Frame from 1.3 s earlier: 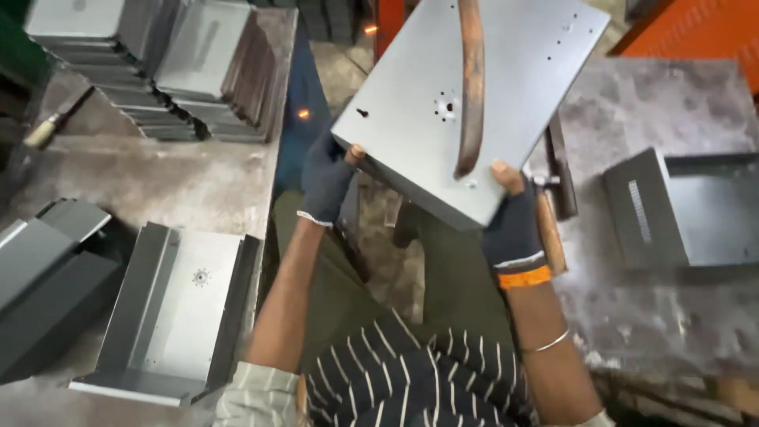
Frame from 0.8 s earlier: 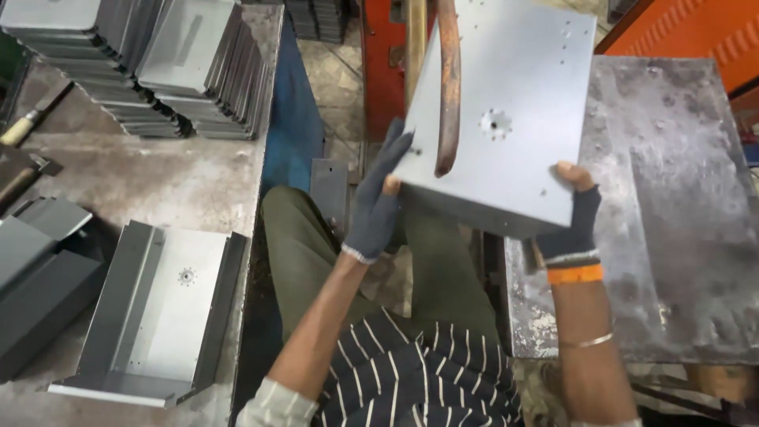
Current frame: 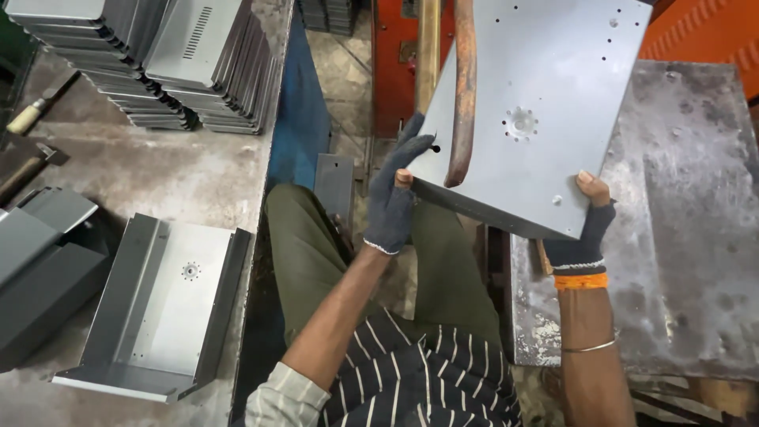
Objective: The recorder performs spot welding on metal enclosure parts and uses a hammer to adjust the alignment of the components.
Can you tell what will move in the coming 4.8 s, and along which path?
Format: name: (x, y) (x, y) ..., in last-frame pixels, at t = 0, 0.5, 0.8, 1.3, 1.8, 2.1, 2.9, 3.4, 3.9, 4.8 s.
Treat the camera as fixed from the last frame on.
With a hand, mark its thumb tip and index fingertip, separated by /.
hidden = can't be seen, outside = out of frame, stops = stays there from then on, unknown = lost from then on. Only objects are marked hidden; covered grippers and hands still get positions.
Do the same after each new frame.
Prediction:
grey sheet-metal enclosure with end panel: (522, 116) (523, 98) (521, 108) (527, 113) (530, 106) (524, 107) (475, 97) (449, 86) (422, 86) (518, 104)
left hand: (408, 170)/(433, 140) (407, 158)/(432, 138) (409, 163)/(433, 140) (410, 169)/(434, 148) (455, 190)/(447, 142) (462, 208)/(433, 146) (410, 191)/(381, 147) (365, 169)/(337, 136) (334, 161)/(316, 134) (436, 205)/(411, 157)
right hand: (588, 184)/(580, 169) (581, 177)/(570, 166) (580, 178)/(570, 162) (586, 183)/(572, 169) (605, 167)/(590, 151) (600, 165)/(585, 154) (554, 152)/(545, 146) (514, 149)/(507, 147) (485, 149)/(479, 146) (595, 165)/(581, 156)

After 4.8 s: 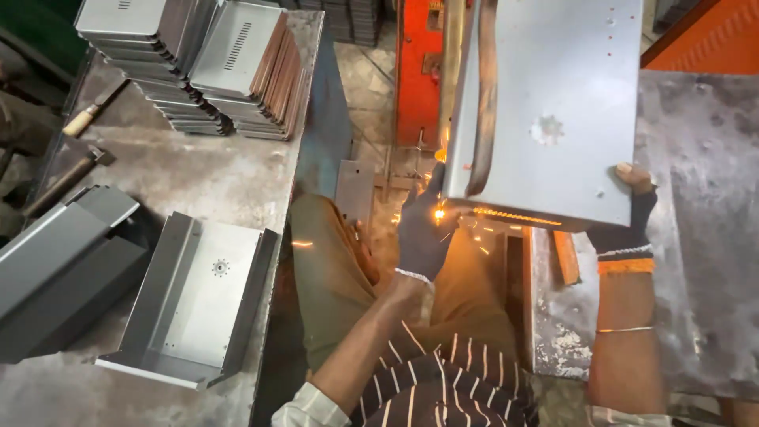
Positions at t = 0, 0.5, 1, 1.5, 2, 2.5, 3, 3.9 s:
grey sheet-metal enclosure with end panel: (546, 113) (494, 144) (498, 156) (469, 200) (462, 209) (457, 213) (447, 206) (446, 196)
ball-peen hammer with wooden handle: (565, 251) (565, 251) (565, 251) (573, 242) (527, 324) (523, 291) (513, 234) (490, 270)
left hand: (461, 210)/(438, 163) (417, 173)/(400, 159) (435, 218)/(413, 183) (436, 206)/(402, 200) (432, 202)/(396, 207) (432, 204)/(395, 214) (428, 199)/(397, 195) (422, 184)/(392, 192)
right hand: (624, 174)/(610, 165) (528, 190)/(517, 183) (493, 208)/(494, 194) (552, 218)/(564, 220) (503, 281)/(521, 270) (518, 271)/(539, 251) (513, 247)/(528, 233) (513, 240)/(529, 234)

